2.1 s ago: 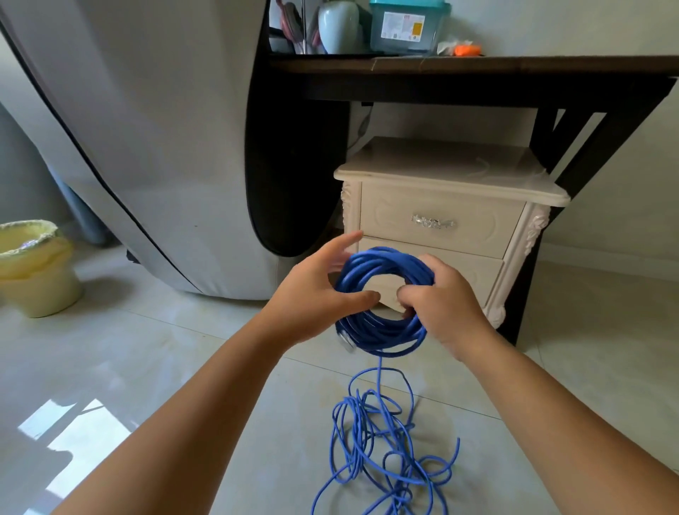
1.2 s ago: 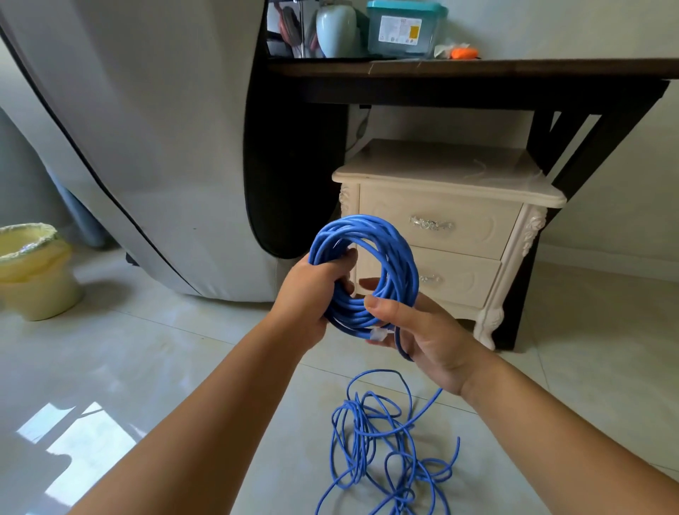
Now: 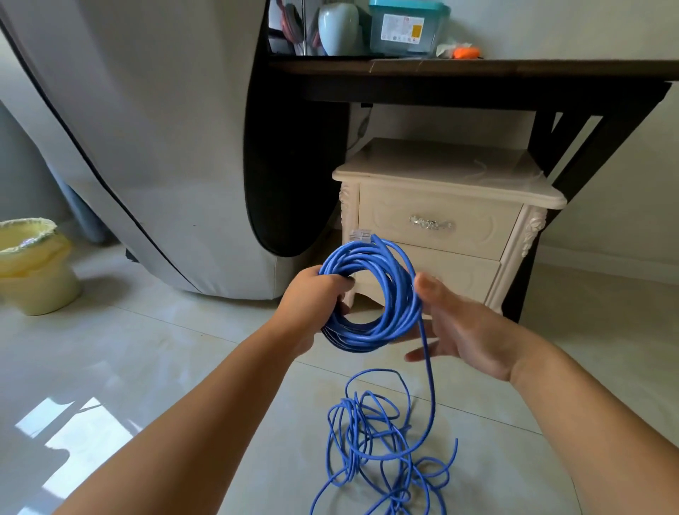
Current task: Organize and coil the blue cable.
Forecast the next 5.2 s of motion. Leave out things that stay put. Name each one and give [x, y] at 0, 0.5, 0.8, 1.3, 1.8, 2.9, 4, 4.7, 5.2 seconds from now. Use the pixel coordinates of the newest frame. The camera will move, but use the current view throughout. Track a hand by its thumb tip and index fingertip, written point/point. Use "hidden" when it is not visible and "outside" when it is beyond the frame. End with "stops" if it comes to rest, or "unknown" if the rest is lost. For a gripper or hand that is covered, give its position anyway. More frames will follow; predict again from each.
blue cable: [373, 331] [390, 334] [395, 350] [390, 358] [382, 323] [388, 349] [382, 325] [397, 371] [390, 362]
left hand: [348, 285]/[348, 285] [377, 298]/[376, 294] [387, 311]/[379, 235] [381, 301]/[384, 283] [370, 265]/[363, 257] [379, 302]/[384, 266] [376, 277]/[370, 269] [389, 337]/[408, 242] [374, 299]/[389, 269]
right hand: [404, 287]/[381, 271] [402, 310]/[407, 286] [412, 323]/[391, 282] [378, 315]/[391, 264] [375, 304]/[405, 247] [388, 311]/[376, 263] [388, 292]/[396, 286] [399, 312]/[395, 288] [381, 314]/[399, 247]

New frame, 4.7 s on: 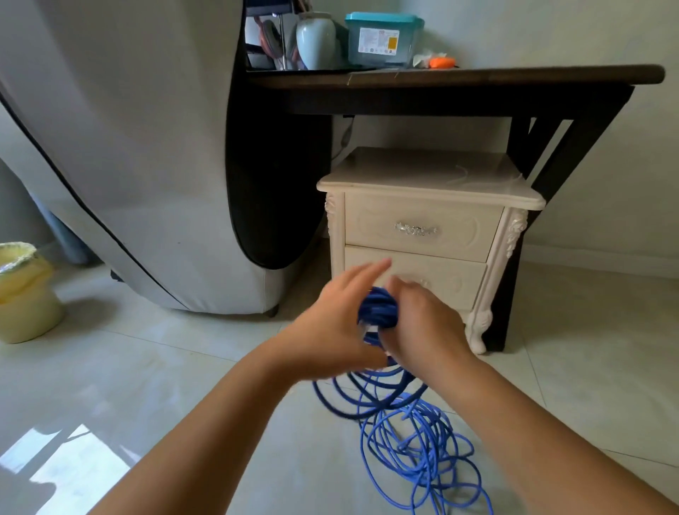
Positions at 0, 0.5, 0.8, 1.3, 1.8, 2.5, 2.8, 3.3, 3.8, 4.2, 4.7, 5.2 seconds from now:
blue cable: [386, 382] [378, 373] [366, 345] [370, 332] [380, 363] [364, 329] [366, 332] [389, 369] [375, 369] [358, 330] [387, 337] [380, 367]
left hand: [376, 348]/[390, 252] [360, 310]/[373, 279] [345, 283]/[346, 262] [358, 288]/[355, 270] [367, 337]/[386, 262] [345, 273]/[347, 263] [349, 282]/[350, 282] [368, 334]/[384, 250] [356, 300]/[359, 296] [334, 267]/[338, 270] [376, 301]/[345, 248] [364, 316]/[371, 286]
right hand: [385, 321]/[380, 298] [367, 325]/[382, 257] [368, 315]/[380, 265] [375, 301]/[375, 296] [378, 326]/[380, 304] [362, 315]/[365, 283] [359, 296]/[370, 278] [382, 317]/[384, 305] [361, 301]/[377, 249] [351, 311]/[368, 266] [397, 287]/[402, 271] [371, 324]/[364, 288]

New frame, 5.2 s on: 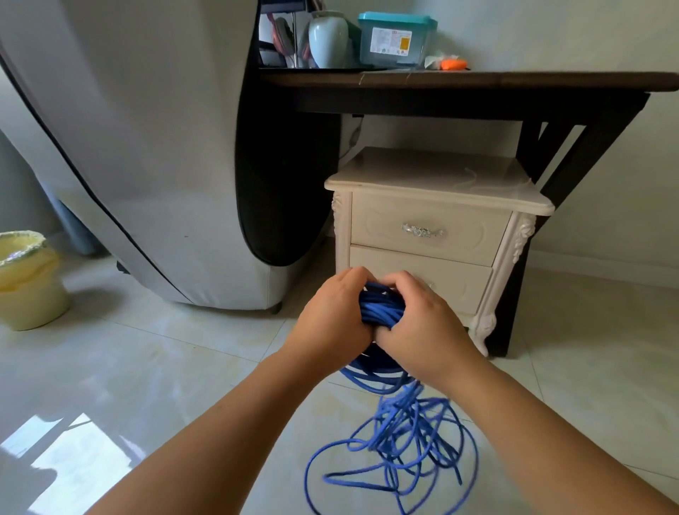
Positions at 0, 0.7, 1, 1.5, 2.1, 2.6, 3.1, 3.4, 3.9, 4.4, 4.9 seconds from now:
blue cable: [384, 366] [372, 327] [374, 330] [408, 346] [381, 362] [365, 337] [405, 337] [440, 299] [470, 297] [458, 282] [481, 269]
left hand: [369, 315]/[377, 286] [347, 273]/[342, 257] [359, 278]/[355, 271] [390, 312]/[369, 245] [369, 304]/[373, 278] [341, 277]/[337, 271] [411, 295]/[387, 270] [437, 369]/[386, 293] [321, 328]/[331, 325] [405, 355]/[358, 314] [396, 396]/[375, 371]
right hand: [376, 324]/[371, 287] [371, 321]/[402, 241] [369, 310]/[389, 262] [402, 302]/[406, 279] [382, 298]/[388, 270] [373, 359]/[377, 263] [404, 294]/[409, 282] [447, 262]/[451, 263] [522, 255]/[510, 239] [457, 264]/[449, 250] [498, 246]/[483, 227]

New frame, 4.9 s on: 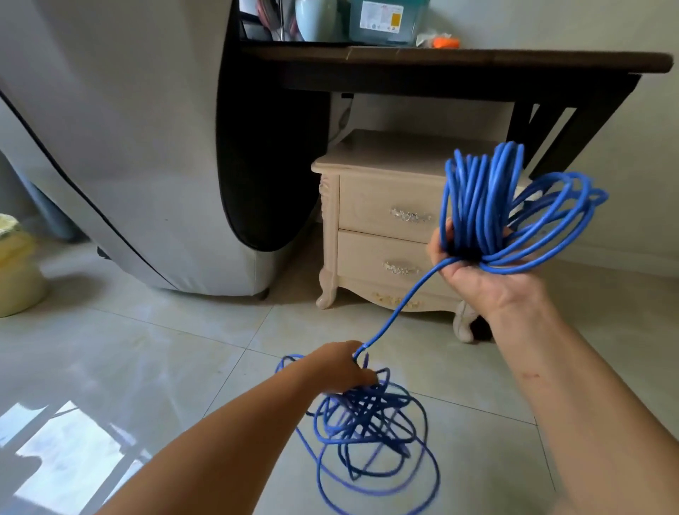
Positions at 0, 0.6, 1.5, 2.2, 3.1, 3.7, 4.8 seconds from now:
blue cable: [467, 253] [445, 272] [408, 270] [393, 326] [344, 328] [374, 323] [351, 325]
left hand: [380, 380]/[361, 356] [349, 321]/[358, 301] [370, 321]/[361, 253] [351, 256]/[354, 262] [328, 271]/[329, 266] [371, 282]/[370, 281] [326, 265]/[331, 248]
right hand: [484, 228]/[469, 208] [466, 245]/[452, 233] [424, 272]/[414, 255] [408, 299]/[411, 286] [364, 291]/[360, 257] [394, 276]/[391, 273] [346, 324]/[365, 263]

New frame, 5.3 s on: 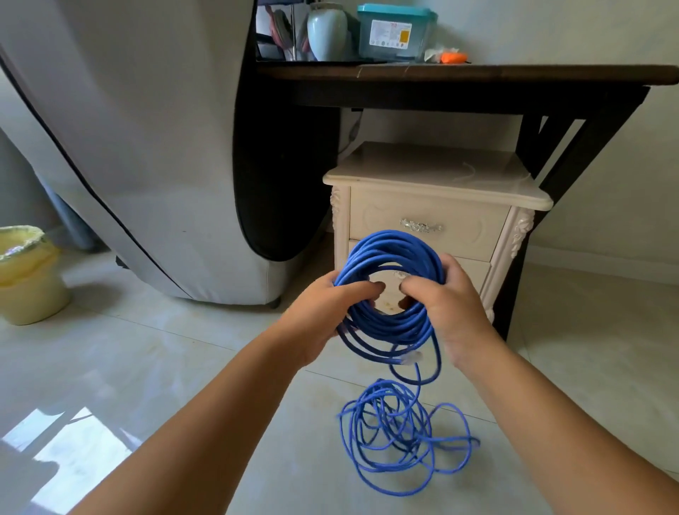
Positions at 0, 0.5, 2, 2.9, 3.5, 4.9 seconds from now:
blue cable: [393, 329] [391, 365] [398, 348] [375, 353] [352, 294] [378, 347]
left hand: [383, 291]/[375, 288] [387, 330]/[396, 273] [381, 302]/[370, 317] [341, 292]/[345, 280] [321, 249]/[319, 221] [354, 291]/[355, 274]
right hand: [400, 285]/[406, 270] [383, 325]/[388, 295] [431, 306]/[434, 293] [440, 253]/[403, 280] [346, 314]/[396, 240] [379, 315]/[378, 272]

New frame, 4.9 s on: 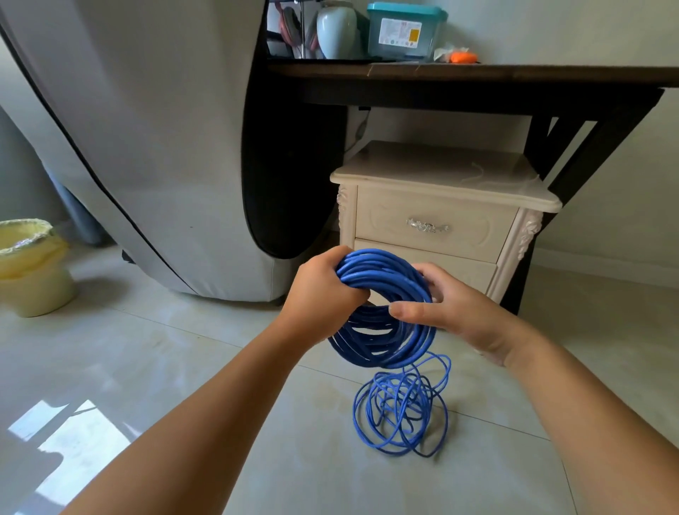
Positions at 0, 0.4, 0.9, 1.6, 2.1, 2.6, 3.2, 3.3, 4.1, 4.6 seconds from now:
blue cable: [386, 345] [377, 318] [390, 329] [375, 328] [370, 317] [377, 345] [397, 321] [384, 319] [396, 336] [389, 364]
left hand: [362, 289]/[364, 272] [348, 269]/[349, 251] [379, 292]/[368, 232] [352, 271]/[351, 254] [344, 275]/[344, 256] [375, 315]/[376, 239] [370, 280]/[368, 263] [359, 270]/[356, 251] [382, 303]/[376, 273] [387, 312]/[400, 262]
right hand: [389, 313]/[387, 270] [369, 305]/[373, 270] [404, 292]/[412, 277] [408, 279]/[384, 294] [365, 297]/[363, 278] [386, 314]/[391, 297] [426, 260]/[390, 266] [445, 269]/[387, 266] [398, 301]/[401, 280] [387, 319]/[385, 277]

